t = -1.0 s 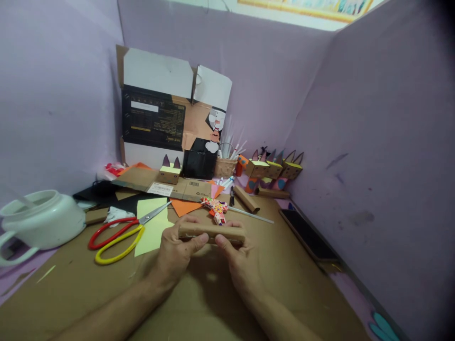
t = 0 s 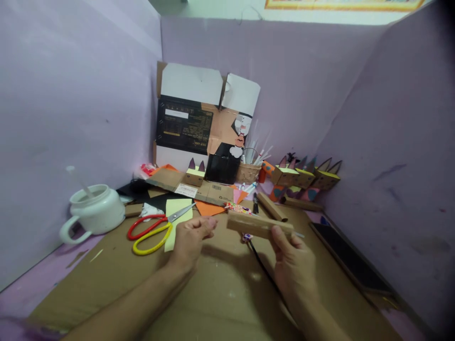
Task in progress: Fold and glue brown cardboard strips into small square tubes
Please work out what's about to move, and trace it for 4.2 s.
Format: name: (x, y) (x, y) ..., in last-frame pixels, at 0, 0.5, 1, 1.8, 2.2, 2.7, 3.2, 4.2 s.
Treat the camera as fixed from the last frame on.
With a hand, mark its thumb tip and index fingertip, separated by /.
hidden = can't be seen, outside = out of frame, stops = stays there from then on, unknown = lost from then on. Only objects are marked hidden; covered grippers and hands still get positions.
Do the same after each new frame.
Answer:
brown cardboard tube: (259, 226) (237, 263) (230, 245) (220, 239) (223, 243) (225, 242) hidden hidden
brown cardboard tube: (272, 208) (272, 208) (272, 204) (245, 243) (239, 245) (241, 245) (242, 254) (251, 261)
left hand: (218, 221)/(218, 228) (235, 253)/(237, 245) (240, 245)/(239, 232) (233, 251)/(234, 230) (224, 266)/(237, 240) (225, 269)/(236, 242) unknown
right hand: (270, 228)/(269, 228) (251, 243)/(257, 246) (269, 200)/(271, 200) (240, 256)/(237, 237) (234, 265)/(232, 248) (231, 267)/(232, 250) (241, 262)/(230, 248) (252, 243)/(242, 238)

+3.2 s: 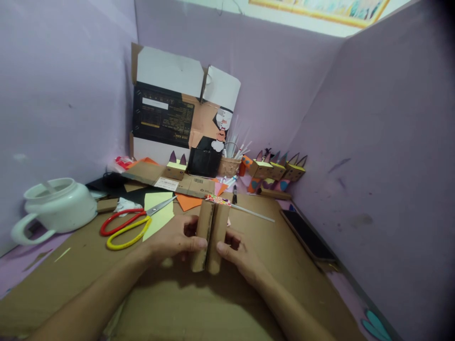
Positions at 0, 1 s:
brown cardboard tube: (218, 239) (225, 244)
right hand: (216, 245)/(208, 235) (227, 228)/(219, 225)

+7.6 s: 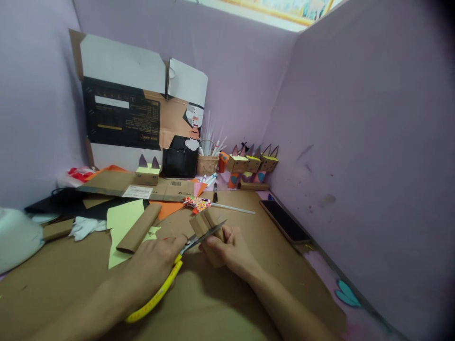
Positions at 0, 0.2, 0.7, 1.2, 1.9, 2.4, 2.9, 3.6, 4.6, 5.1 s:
brown cardboard tube: (140, 227) (140, 227) (140, 227) (140, 227) (140, 227) (140, 227) (140, 227) (170, 221) (184, 230) (186, 228)
brown cardboard tube: (211, 242) (210, 242) (210, 246) (219, 246) (216, 229) (213, 234) (209, 239) (206, 229) (199, 239) (194, 244)
red and yellow scissors: (174, 263) (174, 265) (175, 261) (171, 241) (102, 231) (97, 241) stops
left hand: (166, 264)/(183, 255) (171, 264)/(185, 259) (171, 265)/(186, 256) (181, 237)/(179, 242) (105, 231)/(96, 215) outside unknown
right hand: (203, 239)/(206, 245) (203, 239)/(207, 244) (203, 242)/(206, 245) (206, 234)/(207, 238) (215, 220)/(212, 212) (211, 227)/(208, 217) (206, 231)/(202, 224) (208, 236)/(200, 218) (190, 257)/(190, 230) (189, 253)/(188, 230)

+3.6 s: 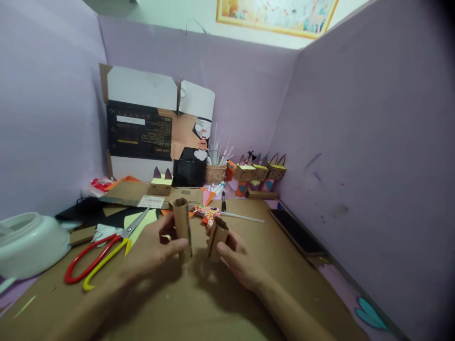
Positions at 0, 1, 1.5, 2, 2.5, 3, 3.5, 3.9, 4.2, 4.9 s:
brown cardboard tube: (183, 229) (195, 238) (197, 236) (197, 233) (200, 238) (201, 237) (203, 226) (204, 239) (201, 237) (183, 226)
brown cardboard tube: (217, 238) (210, 248) (205, 252) (201, 252) (202, 255) (202, 255) (204, 259) (207, 260) (204, 258) (184, 257)
left hand: (188, 237)/(189, 215) (203, 258)/(203, 242) (211, 259)/(207, 239) (202, 237)/(204, 229) (203, 240)/(207, 232) (204, 240)/(207, 229) (206, 253)/(205, 233) (208, 261)/(212, 245) (209, 258)/(211, 248) (187, 249)/(189, 243)
right hand: (220, 244)/(211, 226) (202, 265)/(201, 238) (201, 261)/(199, 238) (203, 246)/(199, 240) (202, 251)/(203, 245) (202, 257)/(201, 242) (205, 252)/(203, 244) (209, 257)/(207, 252) (205, 257)/(205, 247) (224, 202)/(224, 198)

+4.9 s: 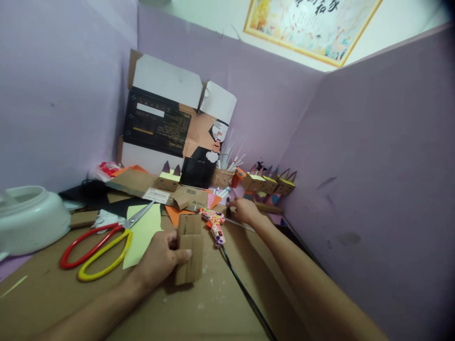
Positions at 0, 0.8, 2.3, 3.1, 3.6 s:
brown cardboard tube: (190, 226) (198, 235) (204, 242) (200, 238) (197, 232)
brown cardboard tube: (189, 260) (197, 263) (199, 266) (199, 266) (202, 264)
black pen: (229, 208) (278, 238) (251, 267) (248, 228) (246, 224)
left hand: (193, 252)/(194, 245) (197, 260)/(200, 255) (201, 265)/(206, 264) (200, 262)/(204, 251) (205, 262)/(206, 246)
right hand: (229, 208)/(229, 203) (276, 231)/(278, 235) (242, 261)/(232, 260) (247, 233)/(241, 218) (225, 244)/(219, 225)

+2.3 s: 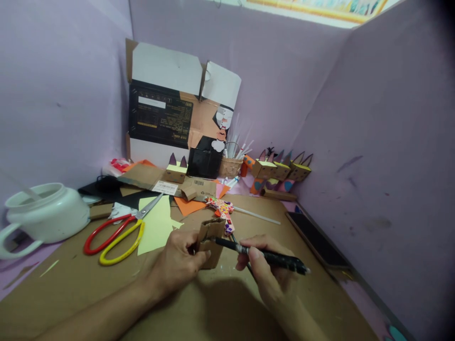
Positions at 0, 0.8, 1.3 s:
brown cardboard tube: (212, 230) (208, 227) (204, 221)
black pen: (259, 255) (258, 216) (255, 211)
left hand: (210, 253)/(215, 252) (209, 250)/(213, 239) (212, 249)/(214, 234)
right hand: (250, 249)/(239, 247) (258, 221)/(250, 207) (232, 232)/(226, 214)

